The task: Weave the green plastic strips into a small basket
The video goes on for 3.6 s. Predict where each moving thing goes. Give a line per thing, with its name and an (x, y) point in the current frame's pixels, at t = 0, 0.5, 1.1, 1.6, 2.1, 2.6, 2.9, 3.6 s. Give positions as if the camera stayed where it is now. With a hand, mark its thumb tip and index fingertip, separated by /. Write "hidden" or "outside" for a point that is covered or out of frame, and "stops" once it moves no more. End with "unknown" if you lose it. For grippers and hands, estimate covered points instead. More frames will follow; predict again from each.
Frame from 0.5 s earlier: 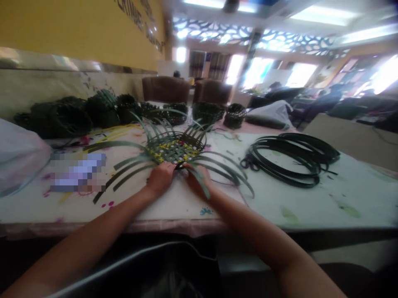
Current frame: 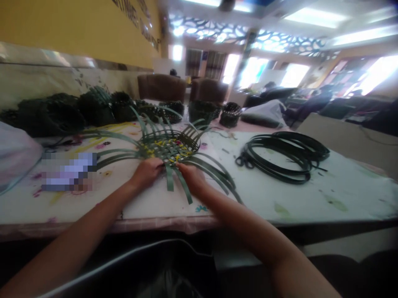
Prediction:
left hand: (163, 166)/(164, 170) (170, 170)/(175, 163) (171, 166)/(172, 166) (170, 166)/(171, 168) (168, 164)/(169, 169) (170, 164)/(169, 166) (169, 165)/(176, 160) (169, 164)/(175, 159)
right hand: (182, 170)/(176, 166) (181, 172)/(175, 169) (188, 169)/(187, 166) unknown

